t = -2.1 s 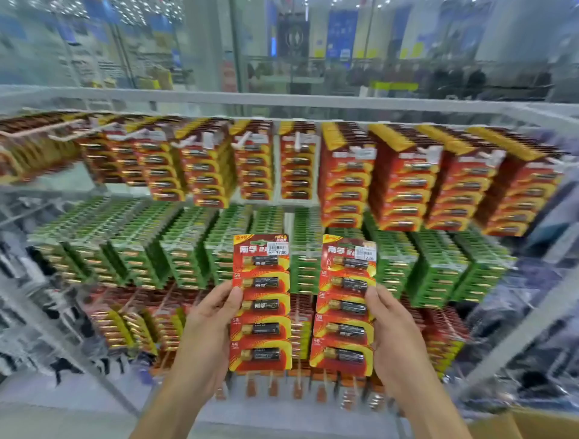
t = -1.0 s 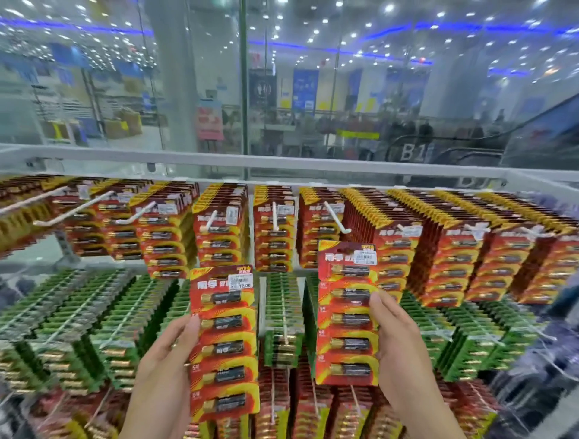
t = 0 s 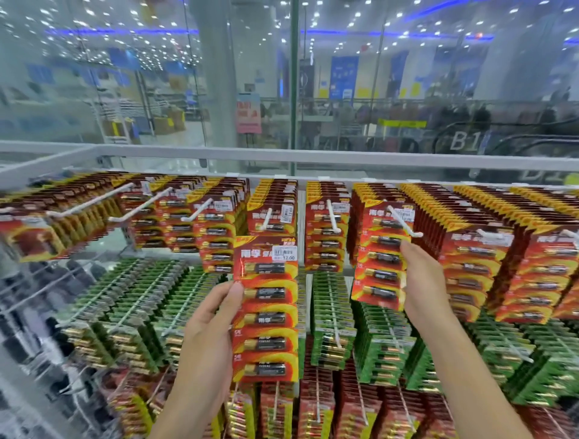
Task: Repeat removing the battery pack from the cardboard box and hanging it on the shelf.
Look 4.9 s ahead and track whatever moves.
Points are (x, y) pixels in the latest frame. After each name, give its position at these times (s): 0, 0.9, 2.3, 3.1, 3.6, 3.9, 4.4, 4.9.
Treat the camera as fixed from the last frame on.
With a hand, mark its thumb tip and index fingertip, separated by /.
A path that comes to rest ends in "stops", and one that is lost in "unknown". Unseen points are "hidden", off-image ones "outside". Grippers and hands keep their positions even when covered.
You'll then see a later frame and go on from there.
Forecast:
red and yellow battery pack: (265, 310) (270, 260) hidden hidden hidden hidden hidden hidden
red and yellow battery pack: (383, 257) (378, 243) (373, 240) stops
left hand: (239, 284)/(255, 282) (247, 239)/(261, 241) outside outside outside outside outside outside
right hand: (403, 237)/(385, 238) (396, 231)/(381, 231) outside outside outside outside outside outside

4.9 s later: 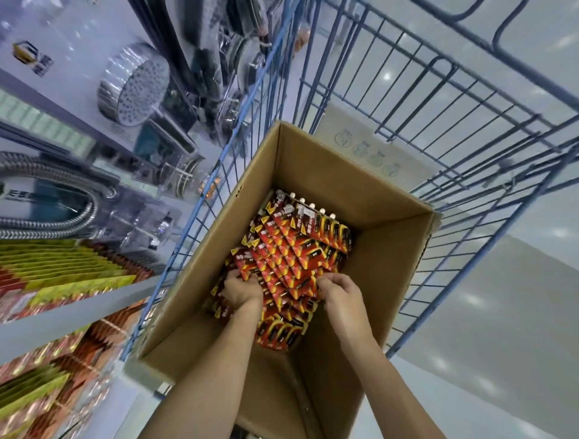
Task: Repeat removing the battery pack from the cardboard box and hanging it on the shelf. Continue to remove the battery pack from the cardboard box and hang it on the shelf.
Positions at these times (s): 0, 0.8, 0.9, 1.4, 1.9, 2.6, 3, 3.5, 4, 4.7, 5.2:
red and yellow battery pack: (251, 276) (237, 326) (232, 335) outside hidden hidden hidden hidden hidden hidden hidden
red and yellow battery pack: hidden (293, 257) (291, 264) (288, 337) outside hidden hidden hidden hidden hidden hidden
left hand: (255, 279)/(245, 275) (235, 311)/(238, 293) (229, 316)/(235, 300) (114, 412)/(158, 373) unknown
right hand: (320, 276)/(321, 274) (292, 255)/(316, 264) (286, 263)/(308, 272) (282, 373)/(284, 337) outside unknown

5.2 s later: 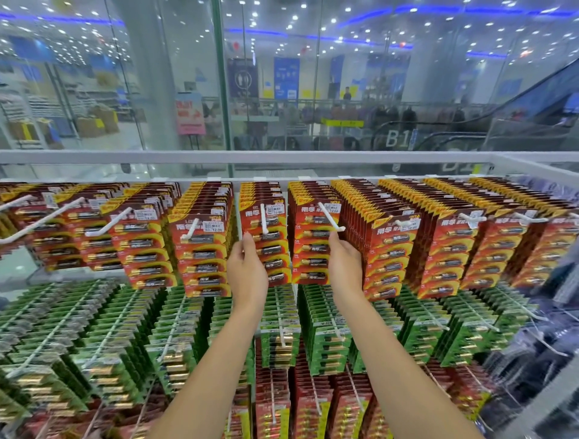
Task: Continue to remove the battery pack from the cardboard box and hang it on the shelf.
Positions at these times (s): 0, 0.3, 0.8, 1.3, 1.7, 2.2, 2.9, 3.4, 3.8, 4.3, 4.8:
left hand: (246, 230)/(255, 236) (245, 256)/(247, 252) (270, 347)/(275, 330) outside outside outside outside outside outside outside outside
right hand: (334, 229)/(318, 247) (331, 250)/(326, 253) (354, 335)/(351, 323) outside outside outside outside outside outside outside outside

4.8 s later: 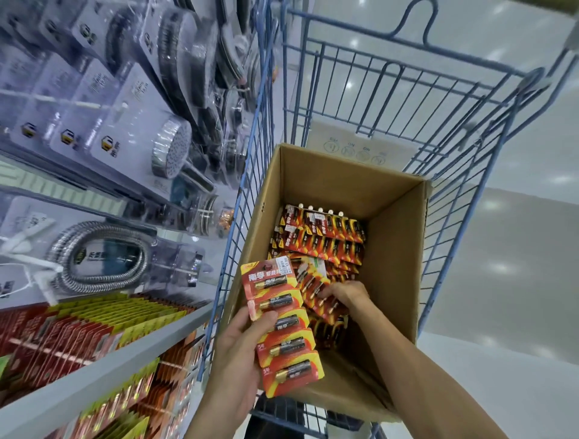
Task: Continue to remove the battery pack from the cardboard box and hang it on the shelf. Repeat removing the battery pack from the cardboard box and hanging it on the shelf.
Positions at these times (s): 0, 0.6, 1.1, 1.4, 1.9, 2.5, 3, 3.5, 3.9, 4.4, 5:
red and yellow battery pack: (281, 326) outside hidden hidden hidden hidden hidden hidden hidden hidden hidden
red and yellow battery pack: (320, 294) (357, 355) outside hidden hidden hidden hidden hidden hidden hidden hidden
left hand: (277, 318)/(276, 302) (241, 415)/(245, 369) outside unknown
right hand: (312, 292)/(332, 290) (355, 406)/(352, 333) outside unknown

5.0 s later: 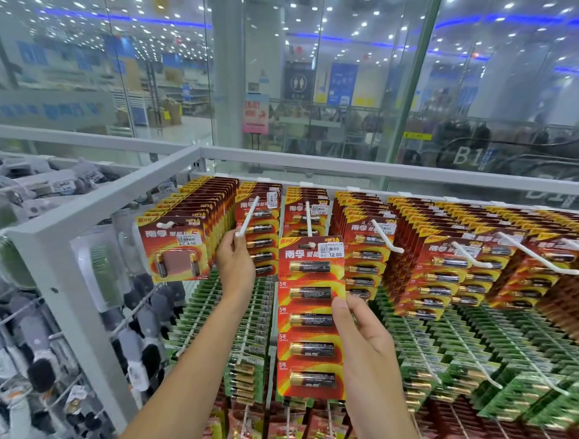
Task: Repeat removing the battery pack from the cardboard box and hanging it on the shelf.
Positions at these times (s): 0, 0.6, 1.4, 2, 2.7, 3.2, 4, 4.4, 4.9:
red and yellow battery pack: (311, 317) (304, 251) (300, 238) stops
left hand: (238, 230)/(245, 228) (236, 231)/(243, 233) (235, 313)/(246, 307) outside outside outside outside outside outside
right hand: (335, 296)/(316, 293) (321, 237)/(307, 244) (334, 307)/(330, 300) outside outside outside outside outside outside

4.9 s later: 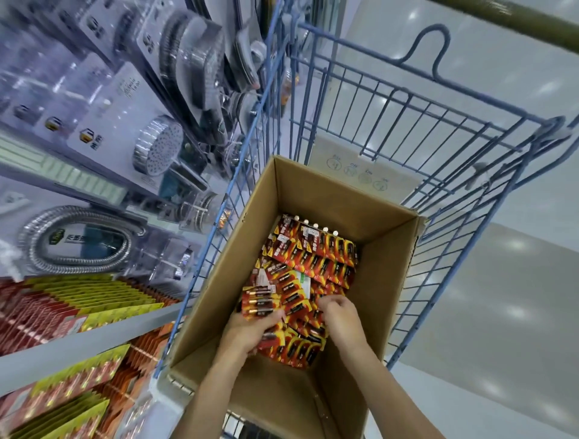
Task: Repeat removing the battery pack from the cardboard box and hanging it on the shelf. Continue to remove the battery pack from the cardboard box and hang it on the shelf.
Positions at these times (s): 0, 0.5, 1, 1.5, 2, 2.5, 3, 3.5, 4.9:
red and yellow battery pack: (262, 312) (236, 340) (212, 354) outside hidden hidden hidden hidden hidden
red and yellow battery pack: (293, 293) (287, 290) (287, 315) outside hidden hidden hidden hidden hidden
left hand: (281, 312)/(267, 317) (243, 352)/(230, 341) (214, 380)/(206, 351) outside unknown
right hand: (317, 299)/(319, 300) (285, 291)/(303, 297) (285, 319)/(292, 309) outside unknown

